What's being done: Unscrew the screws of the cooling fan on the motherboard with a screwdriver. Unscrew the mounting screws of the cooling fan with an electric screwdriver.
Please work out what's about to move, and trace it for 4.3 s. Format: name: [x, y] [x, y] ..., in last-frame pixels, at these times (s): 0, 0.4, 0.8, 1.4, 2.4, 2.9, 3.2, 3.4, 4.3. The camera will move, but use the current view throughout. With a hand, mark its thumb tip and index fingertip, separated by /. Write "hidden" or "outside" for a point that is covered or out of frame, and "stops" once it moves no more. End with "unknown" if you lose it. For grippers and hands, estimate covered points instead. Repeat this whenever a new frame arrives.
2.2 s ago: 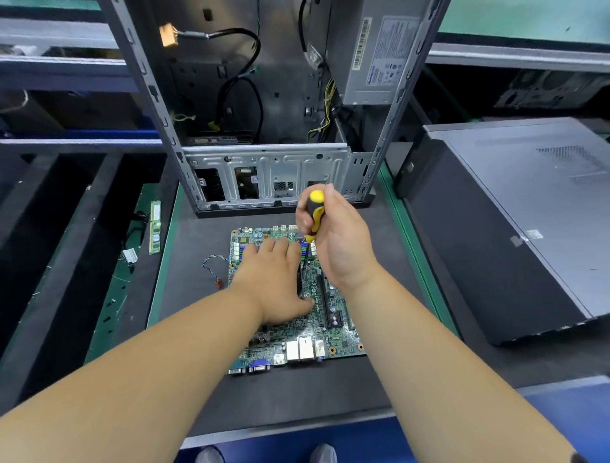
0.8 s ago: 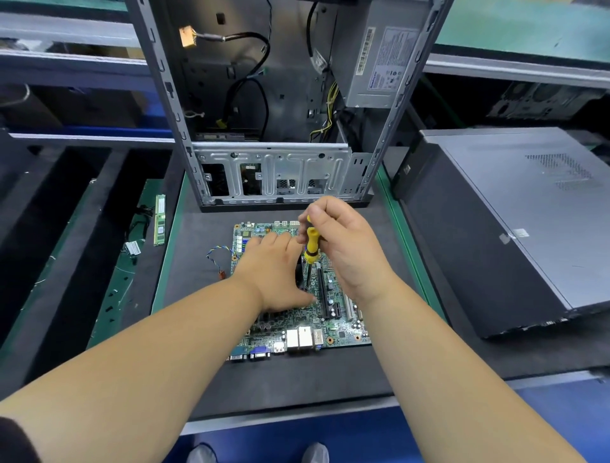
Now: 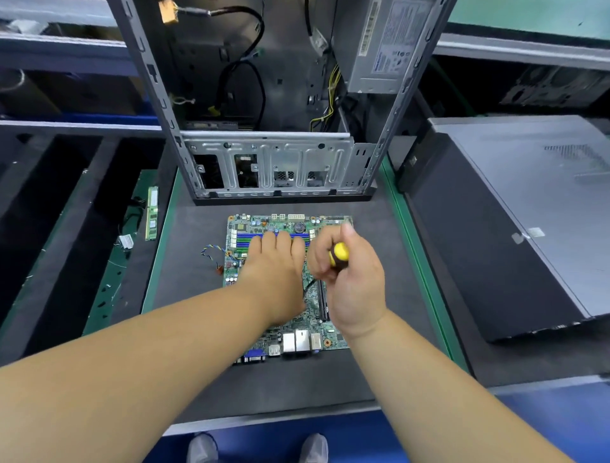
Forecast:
yellow and black screwdriver: [335, 258] [314, 255] [320, 252] [407, 262] [389, 249] stops
left hand: [305, 291]/[293, 251] [305, 283]/[294, 250] [308, 297]/[296, 244] [328, 274]/[319, 224] outside outside outside outside outside
right hand: [336, 220]/[321, 261] [325, 219]/[307, 244] [308, 227]/[315, 246] [405, 272]/[404, 251] outside outside outside outside outside

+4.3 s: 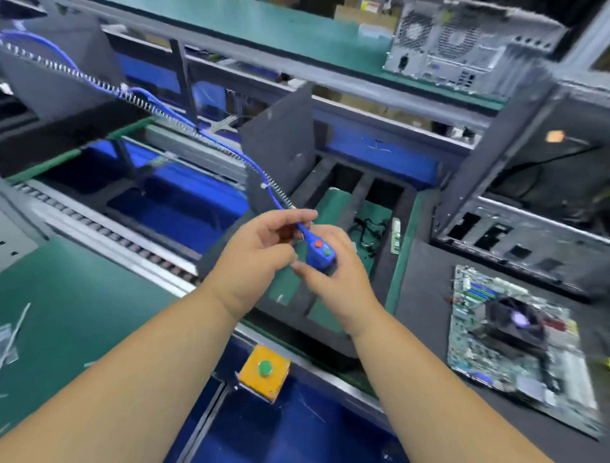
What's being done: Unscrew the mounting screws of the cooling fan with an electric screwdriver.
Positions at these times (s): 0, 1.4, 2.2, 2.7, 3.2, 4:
blue corded electric screwdriver: [318, 252] outside [599, 297] [589, 292] [595, 293] [590, 289]
left hand: [290, 261]/[315, 220] [553, 364]/[540, 300] [562, 359]/[541, 311] [560, 358]/[536, 315] [558, 359]/[538, 316] [553, 358]/[538, 318]
right hand: [290, 263]/[296, 232] outside outside/[597, 288] outside/[591, 283] outside/[602, 286] outside/[594, 280]

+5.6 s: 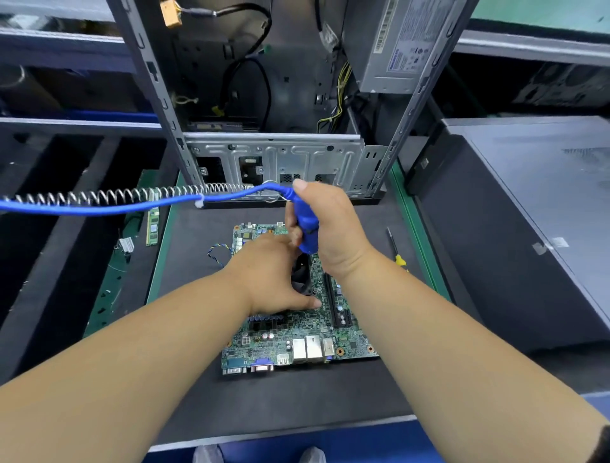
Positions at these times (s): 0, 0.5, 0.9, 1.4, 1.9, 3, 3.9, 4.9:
blue corded electric screwdriver: [307, 223] [335, 213] [342, 257] [339, 263] [342, 269] [338, 276] [345, 272] [357, 244]
black cooling fan with heatsink: [298, 274] [298, 274] [298, 274] [298, 274] [298, 274] [298, 274] [298, 274] [284, 275]
left hand: [319, 303]/[297, 266] [319, 306]/[307, 254] [320, 313]/[302, 267] [322, 314]/[303, 266] [326, 319]/[309, 271] [327, 319]/[302, 282] [326, 321]/[309, 274] [310, 322]/[302, 268]
right hand: [290, 186]/[291, 220] [335, 169]/[322, 205] [343, 215]/[331, 249] [337, 223]/[325, 261] [342, 233]/[326, 267] [331, 243]/[319, 269] [341, 237]/[330, 263] [355, 201]/[337, 241]

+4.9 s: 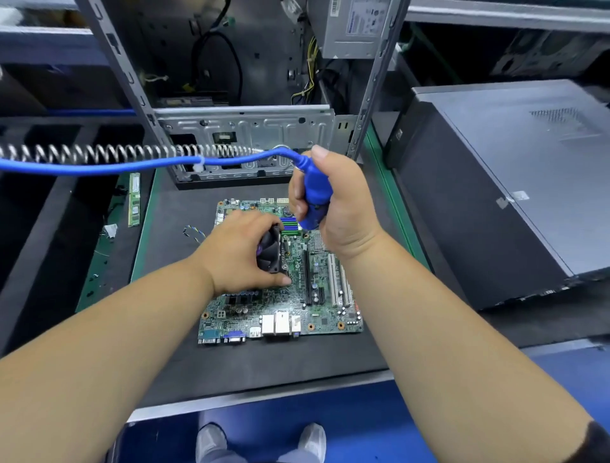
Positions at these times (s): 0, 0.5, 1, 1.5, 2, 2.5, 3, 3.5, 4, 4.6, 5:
blue corded electric screwdriver: [315, 196] [315, 191] [311, 205] [313, 204] [235, 184] [201, 189] [199, 189] [192, 190] [207, 188] [186, 189] [195, 187]
black cooling fan with heatsink: [266, 249] [256, 246] [247, 241] [266, 249] [248, 260] stops
left hand: [286, 285]/[278, 236] [279, 276]/[273, 224] [270, 269]/[264, 216] [289, 282]/[278, 232] [241, 279]/[228, 220] [205, 246]/[206, 231] [221, 214]/[215, 211] [218, 251]/[219, 238] [227, 248]/[221, 242] [226, 251]/[226, 239] [229, 251]/[226, 242]
right hand: [309, 153]/[297, 195] [310, 150]/[298, 190] [307, 170]/[294, 201] [306, 172]/[295, 199] [228, 143]/[220, 188] [191, 149]/[191, 192] [189, 151]/[192, 194] [178, 155]/[182, 194] [198, 150]/[197, 193] [180, 152]/[176, 189] [188, 151]/[185, 184]

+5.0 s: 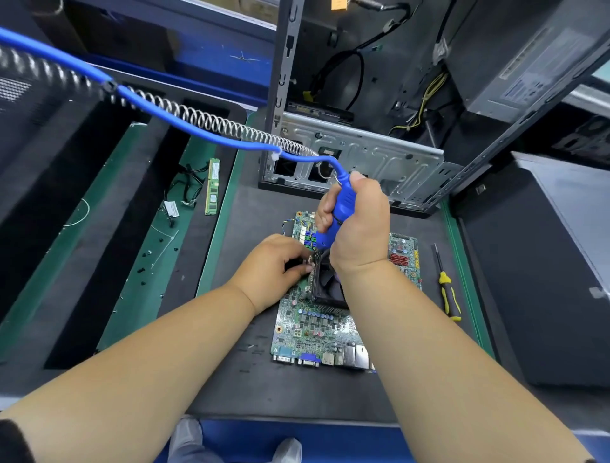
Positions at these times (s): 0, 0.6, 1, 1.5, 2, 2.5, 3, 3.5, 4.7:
blue corded electric screwdriver: [339, 213] [344, 223] [347, 251] [352, 278] [342, 284] [349, 277] [355, 278] [178, 318] outside
left hand: [308, 267]/[307, 258] [311, 269]/[311, 263] [305, 271]/[308, 258] [310, 305]/[305, 291] [306, 302]/[301, 294] [303, 300]/[301, 291] [312, 304]/[306, 287] [199, 321]/[187, 296] outside
right hand: [346, 176]/[329, 207] [349, 187]/[331, 221] [349, 206]/[326, 245] [354, 225]/[330, 258] [339, 230]/[323, 262] [346, 223]/[329, 260] [335, 214]/[318, 260] [181, 233]/[171, 285] outside

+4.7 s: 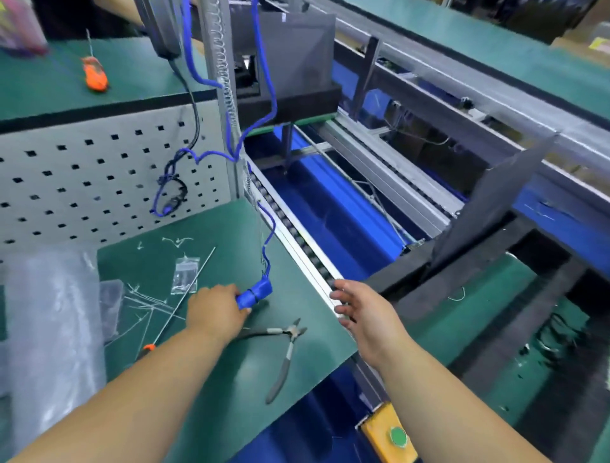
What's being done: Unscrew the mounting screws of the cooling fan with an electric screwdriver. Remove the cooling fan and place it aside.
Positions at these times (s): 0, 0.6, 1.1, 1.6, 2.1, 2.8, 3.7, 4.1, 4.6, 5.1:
black cooling fan with heatsink: outside outside outside outside outside outside outside outside [593, 373] outside
left hand: [248, 304]/[235, 298] [320, 306]/[317, 297] [597, 451]/outside outside outside outside [585, 378]/[602, 326] [574, 378]/[605, 338] [560, 396]/[591, 348] outside
right hand: [339, 284]/[330, 286] [398, 301]/[387, 297] outside outside outside outside outside outside outside outside

